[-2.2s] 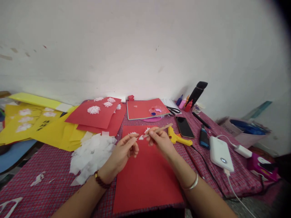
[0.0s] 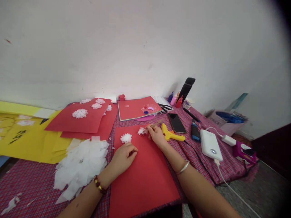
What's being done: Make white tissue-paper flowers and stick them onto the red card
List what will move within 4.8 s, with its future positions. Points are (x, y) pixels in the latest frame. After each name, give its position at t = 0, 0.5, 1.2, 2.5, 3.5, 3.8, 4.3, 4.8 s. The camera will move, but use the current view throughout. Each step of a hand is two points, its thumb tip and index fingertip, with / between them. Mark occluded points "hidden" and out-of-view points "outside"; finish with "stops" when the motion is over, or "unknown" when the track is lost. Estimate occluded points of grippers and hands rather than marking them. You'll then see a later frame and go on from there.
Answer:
tan pen-like stick: (151, 127) (157, 124) (150, 126) (143, 134) (144, 133) (144, 134) (151, 133) (148, 133)
left hand: (135, 152)/(138, 154) (135, 152)/(138, 154) (135, 152)/(137, 154) (85, 193)/(90, 192) (89, 189)/(91, 193) (86, 190)/(89, 194) (125, 145)/(123, 144) (127, 146)/(125, 146)
right hand: (148, 126)/(146, 128) (150, 125)/(148, 128) (147, 127)/(145, 130) (136, 137)/(136, 141) (137, 136)/(136, 142) (137, 137)/(134, 141) (144, 135)/(139, 137) (142, 135)/(137, 136)

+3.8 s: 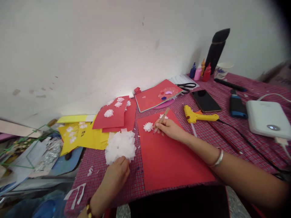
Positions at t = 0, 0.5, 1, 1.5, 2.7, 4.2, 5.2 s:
tan pen-like stick: (162, 120) (166, 118) (164, 119) (163, 119) (162, 118) (170, 110) (164, 121)
white tissue square: hidden (144, 131) (146, 132) (148, 133) (155, 132) (165, 117) hidden
left hand: (125, 167)/(129, 170) (144, 133)/(142, 132) (147, 133)/(145, 133) (147, 133)/(145, 133) (155, 135)/(155, 138) (167, 136)/(169, 140) unknown
right hand: (155, 124)/(154, 128) (159, 121)/(155, 123) (157, 122)/(154, 123) (157, 122)/(154, 124) (155, 126)/(153, 126) (168, 112)/(168, 114) (159, 125)/(159, 128)

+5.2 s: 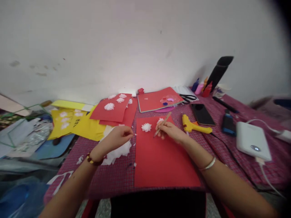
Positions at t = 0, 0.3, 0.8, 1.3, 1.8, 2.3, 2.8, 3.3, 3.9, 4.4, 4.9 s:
tan pen-like stick: (163, 124) (158, 128) (158, 128) (158, 129) (159, 126) (157, 127) (164, 125) (163, 126) (164, 124) (165, 124) (165, 122)
white tissue square: hidden hidden hidden hidden hidden hidden (134, 132) (144, 132) (144, 131) (145, 130) (151, 131)
white tissue square: hidden hidden hidden hidden hidden hidden (133, 136) (142, 136) (145, 150) (148, 164) (148, 164)
right hand: (158, 127)/(157, 129) (154, 133)/(153, 135) (154, 133)/(154, 135) (154, 134)/(153, 136) (153, 130)/(152, 133) (152, 132)/(150, 135) (155, 127)/(152, 129) (155, 127)/(152, 127) (155, 126)/(152, 127) stops

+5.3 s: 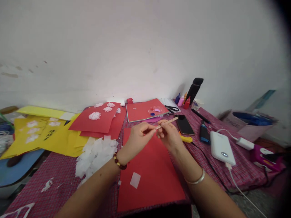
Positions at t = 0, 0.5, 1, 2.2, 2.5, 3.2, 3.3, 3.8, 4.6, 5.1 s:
tan pen-like stick: (167, 122) (164, 122) (165, 121) (157, 126) (155, 126) (156, 128) (155, 128) (161, 126) (160, 126) (165, 123)
white tissue square: (157, 128) (154, 130) (155, 131) (149, 132) (149, 131) hidden hidden hidden hidden hidden
white tissue square: (135, 180) (135, 180) (135, 180) (135, 180) (135, 180) (135, 180) (136, 179) (138, 139) (147, 144) (147, 144)
left hand: (154, 130)/(157, 132) (153, 128)/(155, 132) (152, 132)/(152, 132) (148, 130)/(147, 133) (148, 130)/(148, 132) (132, 177)/(139, 168) (134, 178)/(137, 174) (141, 142)/(140, 135) (143, 142)/(143, 143) (146, 143)/(146, 144)
right hand: (161, 123)/(159, 124) (161, 121)/(158, 124) (161, 124)/(159, 127) (155, 127)/(153, 129) (155, 126)/(154, 129) (151, 130)/(151, 133) (151, 131)/(151, 133) (155, 126)/(152, 128) (153, 127)/(152, 128) (158, 124)/(157, 125)

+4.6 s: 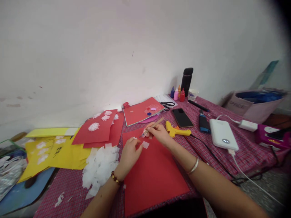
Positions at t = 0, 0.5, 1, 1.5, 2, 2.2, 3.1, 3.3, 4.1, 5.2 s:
tan pen-like stick: (154, 125) (158, 122) (154, 125) (145, 136) (144, 137) (146, 134) (158, 120) (161, 117) (159, 120) (157, 122)
white tissue square: (145, 145) (147, 144) (135, 145) (130, 146) (131, 146) (132, 145) (140, 127) (147, 124) (152, 128) hidden
left hand: (141, 144)/(141, 145) (146, 144)/(145, 145) (137, 146)/(133, 145) (135, 147)/(131, 137) (135, 148)/(132, 138) (131, 147)/(127, 139) (142, 125)/(141, 127) (146, 124)/(147, 125) (146, 131)/(146, 133) (130, 128)/(132, 128)
right hand: (147, 128)/(146, 129) (151, 124)/(150, 125) (147, 128)/(146, 129) (139, 138)/(139, 139) (139, 138)/(138, 140) (140, 136)/(139, 138) (152, 123)/(151, 120) (156, 118)/(155, 120) (156, 121)/(155, 125) (154, 122)/(154, 126)

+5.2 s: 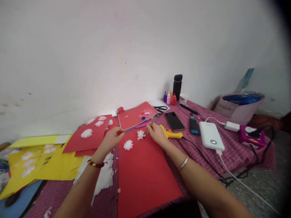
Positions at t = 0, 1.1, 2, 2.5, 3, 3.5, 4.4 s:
tan pen-like stick: (150, 126) (139, 145) (140, 137) (142, 134) (155, 122) (156, 120) (151, 124)
white tissue square: hidden hidden (125, 150) (125, 143) (140, 129) (146, 128) (145, 135)
left hand: (123, 134)/(125, 134) (102, 172)/(102, 175) (125, 149)/(126, 150) (124, 142)/(125, 143) (139, 130)/(139, 132) (143, 134)/(144, 125) (143, 134)/(143, 137)
right hand: (147, 126)/(147, 131) (136, 147)/(138, 150) (134, 139)/(133, 141) (136, 136)/(134, 136) (148, 126)/(146, 124) (153, 119)/(153, 124) (148, 128)/(148, 131)

